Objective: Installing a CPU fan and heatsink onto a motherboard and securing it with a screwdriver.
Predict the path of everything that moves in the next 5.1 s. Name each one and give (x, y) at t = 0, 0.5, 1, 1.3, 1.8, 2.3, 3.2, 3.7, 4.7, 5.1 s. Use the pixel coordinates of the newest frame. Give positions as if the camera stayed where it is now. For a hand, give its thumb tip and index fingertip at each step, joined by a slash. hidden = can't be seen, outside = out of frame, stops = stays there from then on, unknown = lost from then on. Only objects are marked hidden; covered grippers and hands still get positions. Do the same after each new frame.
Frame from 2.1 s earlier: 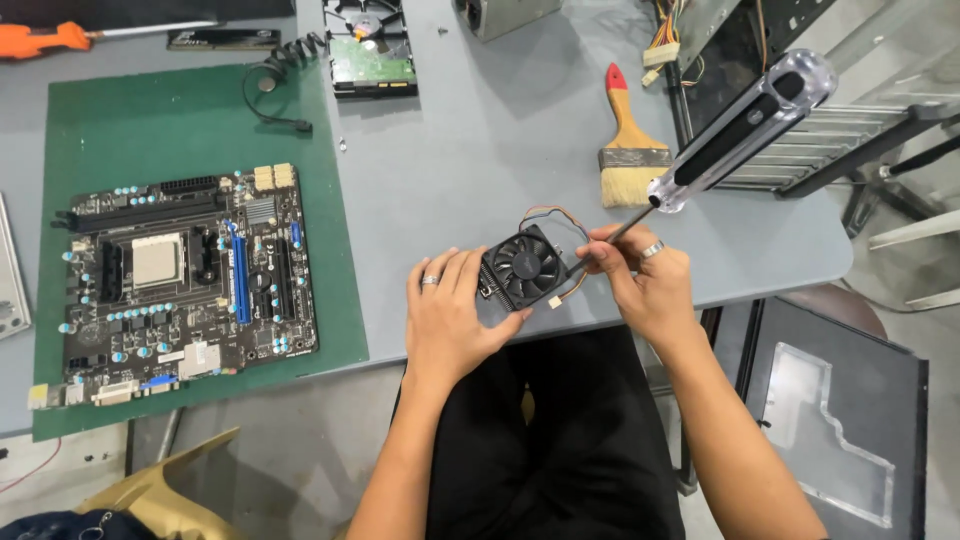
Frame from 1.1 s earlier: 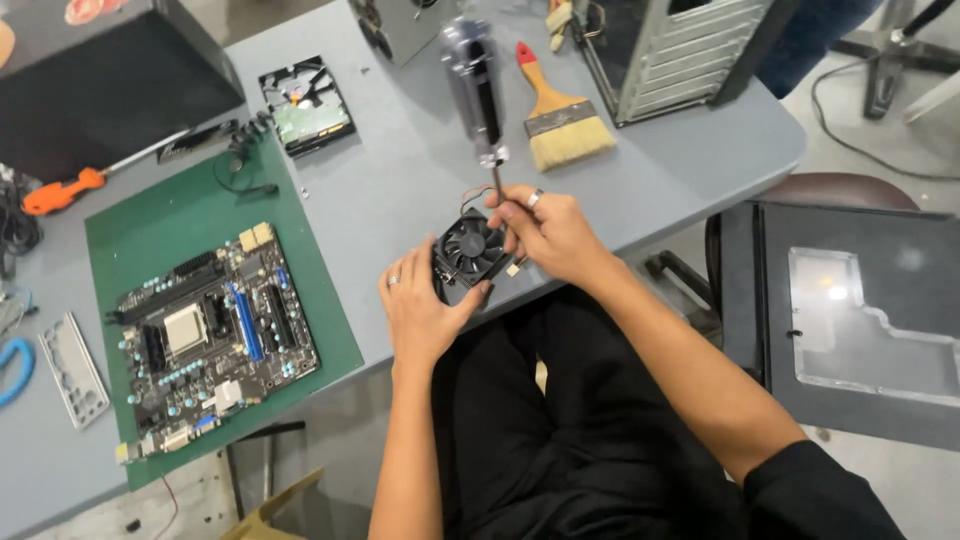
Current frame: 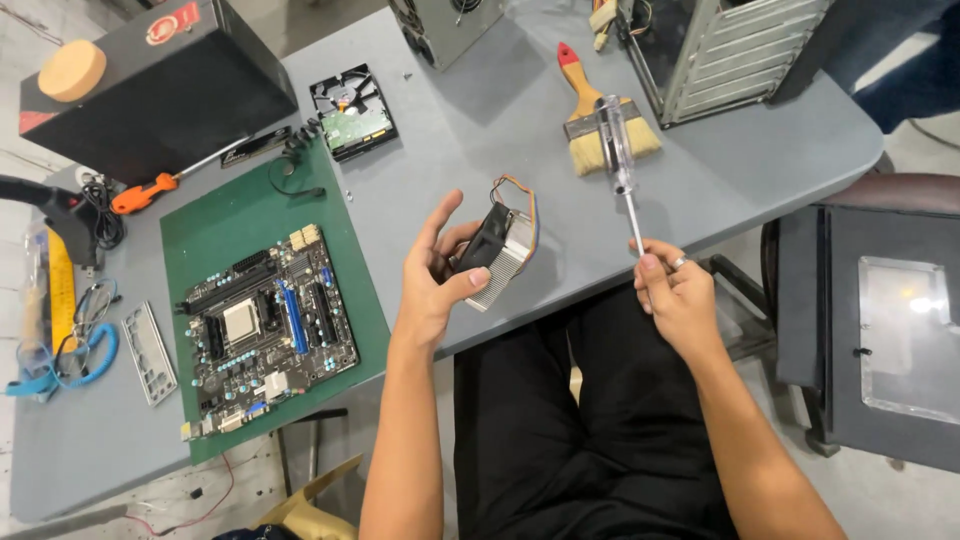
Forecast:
black CPU fan with heatsink: (497, 252) (450, 301) (446, 304) (443, 336) (462, 289) (421, 236) (429, 253) (421, 253) (409, 253) (409, 253)
screwdriver with clear and black handle: (626, 187) (651, 203) (617, 225) (603, 232) (617, 227) (597, 242) (517, 171) stops
left hand: (487, 277)/(455, 198) (397, 311)/(488, 261) (390, 315)/(483, 272) (381, 352)/(485, 286) (438, 305)/(447, 239) (443, 261)/(395, 199) (453, 296)/(382, 240) (446, 285)/(375, 239) (174, 421)/(205, 406) (224, 424)/(241, 421)
right hand: (647, 253)/(632, 246) (677, 265)/(667, 255) (654, 270)/(651, 262) (645, 275)/(642, 266) (656, 275)/(651, 260) (634, 283)/(629, 271) (480, 267)/(478, 245) (484, 257)/(498, 258) (455, 295)/(441, 225) (464, 284)/(442, 228)

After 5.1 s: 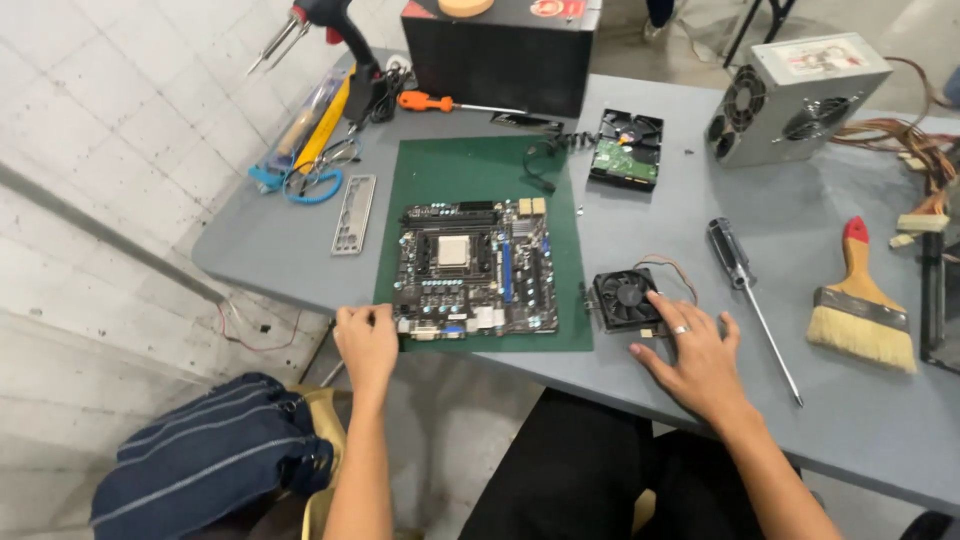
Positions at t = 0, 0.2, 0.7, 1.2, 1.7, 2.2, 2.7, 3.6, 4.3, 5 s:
black CPU fan with heatsink: (627, 297) (627, 297) (645, 293) (568, 248) (455, 238) stops
left hand: (382, 309)/(387, 316) (391, 308)/(392, 315) (635, 348)/(625, 259) (561, 287)/(554, 238) (445, 272)/(444, 216) (451, 276)/(452, 219) (422, 255)/(427, 244) (433, 242)/(429, 223) (423, 234)/(424, 214) (418, 258)/(429, 222)
right hand: (633, 350)/(650, 293) (658, 352)/(690, 290) (686, 349)/(704, 308) (615, 285)/(613, 216) (491, 276)/(482, 218) (485, 274)/(486, 236) (479, 279)/(486, 228) (468, 275)/(477, 217) (467, 278)/(480, 216) (497, 261)/(494, 238)

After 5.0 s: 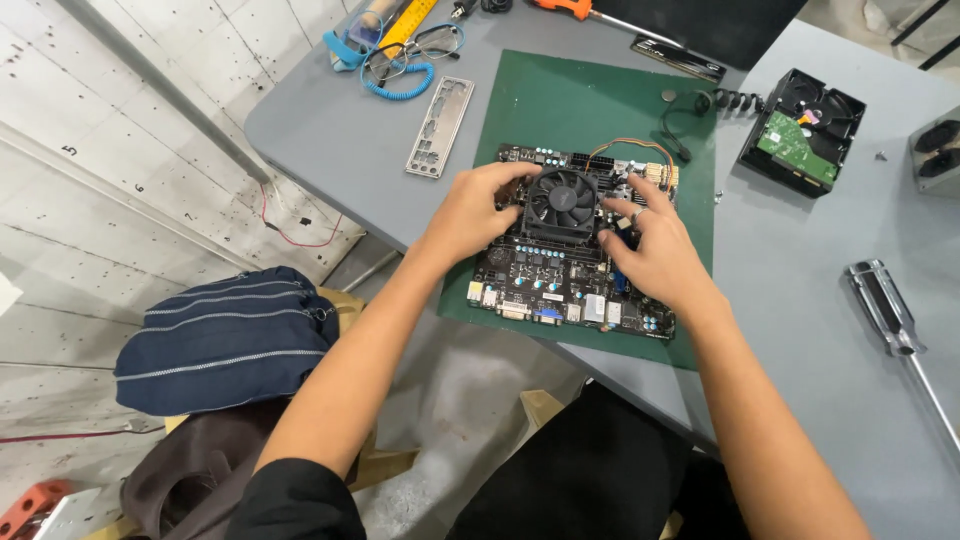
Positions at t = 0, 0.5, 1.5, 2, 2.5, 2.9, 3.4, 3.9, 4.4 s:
left hand: (512, 208)/(538, 166) (510, 206)/(540, 162) (519, 211)/(526, 183) (516, 206)/(537, 178) (514, 199)/(537, 181) (512, 198)/(533, 176) (513, 214)/(532, 172) (542, 248)/(559, 155) (534, 200)/(525, 133)

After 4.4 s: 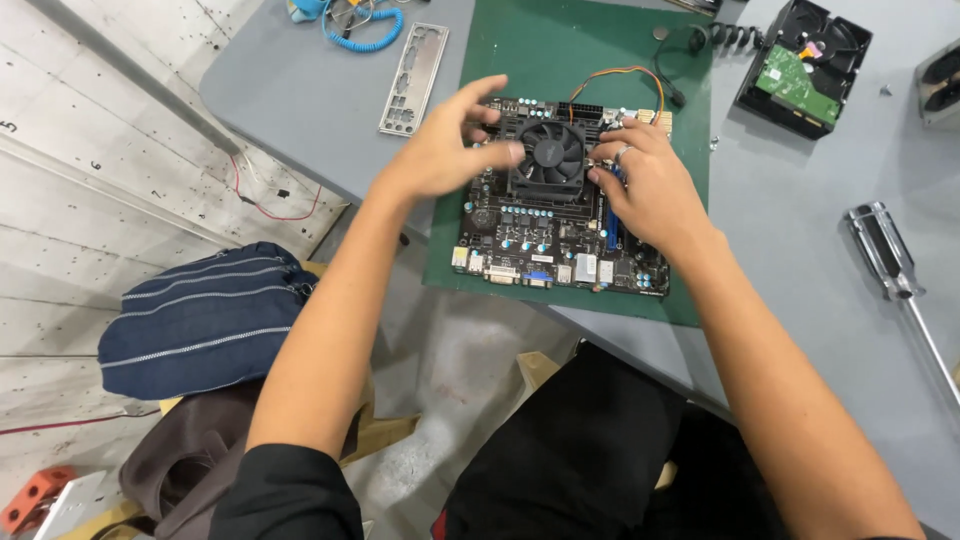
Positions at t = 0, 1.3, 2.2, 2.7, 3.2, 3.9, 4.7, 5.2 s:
black CPU fan with heatsink: (547, 158) (550, 168) (565, 176) (555, 173) (571, 184) (537, 158) (552, 162) (542, 154)
left hand: (518, 156)/(505, 82) (585, 164)/(591, 152) (585, 158)/(577, 143) (588, 145)/(583, 140) (586, 170)/(587, 163) (402, 96)/(399, 92) (489, 107)/(487, 117) (496, 145)/(506, 109)
right hand: (594, 173)/(592, 158) (605, 185)/(596, 164) (681, 182)/(675, 159) (670, 178)/(675, 159) (677, 176)/(683, 156) (717, 154)/(712, 145) (716, 167)/(718, 165) (716, 173)/(714, 157)

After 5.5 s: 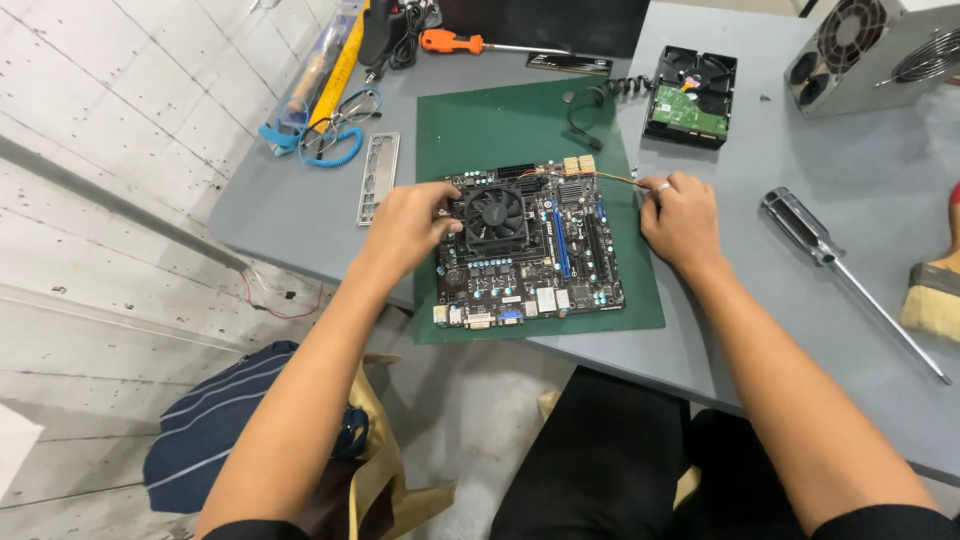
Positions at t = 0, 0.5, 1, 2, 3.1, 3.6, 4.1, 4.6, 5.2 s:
black CPU fan with heatsink: (495, 218) (491, 219) (491, 219) (482, 213) (485, 211) (494, 214) (477, 224) (494, 223) (494, 229)
left hand: (456, 225)/(458, 198) (453, 230)/(442, 220) (455, 225)/(443, 240) (458, 216)/(456, 235) (401, 199)/(396, 211) (347, 206)/(330, 204) stops
right hand: (651, 196)/(644, 186) (647, 200)/(641, 189) (646, 200)/(640, 189) (641, 197)/(644, 189) (643, 195)/(646, 193) (650, 190)/(646, 190) (453, 133)/(446, 148) (438, 195)/(433, 193) (436, 204)/(448, 210)

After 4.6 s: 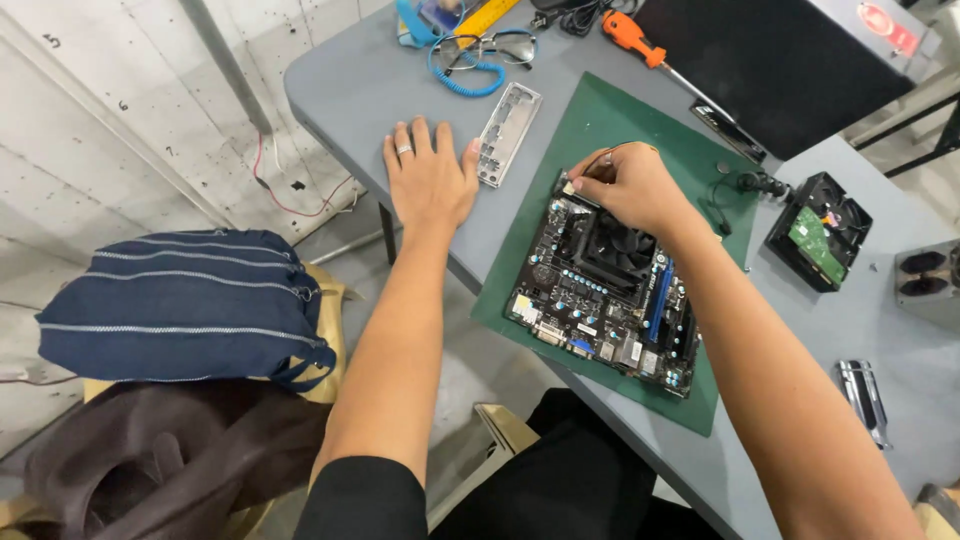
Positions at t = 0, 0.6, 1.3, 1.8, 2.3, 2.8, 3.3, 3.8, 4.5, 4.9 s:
black CPU fan with heatsink: (618, 247) (617, 254) (616, 253) (616, 250) (619, 252) (618, 247) (619, 248) (621, 248) (615, 250) (614, 268)
left hand: (477, 144)/(442, 130) (475, 145)/(444, 130) (472, 145)/(443, 132) (472, 144)/(442, 133) (472, 142)/(441, 125) (474, 142)/(444, 119) (473, 147)/(452, 125) (476, 144)/(448, 129) (472, 144)/(446, 132) (513, 240)/(497, 232)
right hand: (577, 188)/(572, 182) (571, 195)/(580, 209) (568, 195)/(580, 209) (570, 195)/(580, 208) (569, 199)/(584, 212) (571, 203)/(577, 209) (567, 205)/(571, 197) (573, 200)/(584, 209) (567, 193)/(589, 207) (561, 233)/(562, 235)

